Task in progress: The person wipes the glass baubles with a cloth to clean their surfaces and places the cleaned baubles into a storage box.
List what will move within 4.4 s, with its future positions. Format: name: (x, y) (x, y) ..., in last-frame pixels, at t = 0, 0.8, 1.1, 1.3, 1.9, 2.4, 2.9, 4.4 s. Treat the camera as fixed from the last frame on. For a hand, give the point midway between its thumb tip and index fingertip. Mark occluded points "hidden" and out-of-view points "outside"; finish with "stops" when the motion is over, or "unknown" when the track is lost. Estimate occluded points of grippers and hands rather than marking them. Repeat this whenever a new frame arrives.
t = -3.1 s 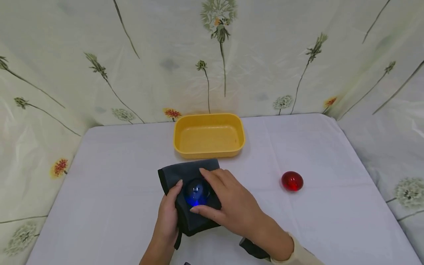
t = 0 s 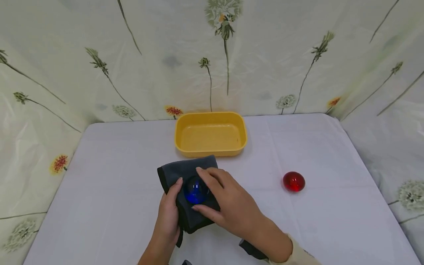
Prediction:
blue glass bauble: (195, 190) (200, 191) (200, 192) (202, 192) (199, 192) (202, 192) (214, 180) (222, 144)
right hand: (204, 188) (207, 187) (207, 191) (211, 189) (205, 191) (208, 186) (224, 169) (229, 146)

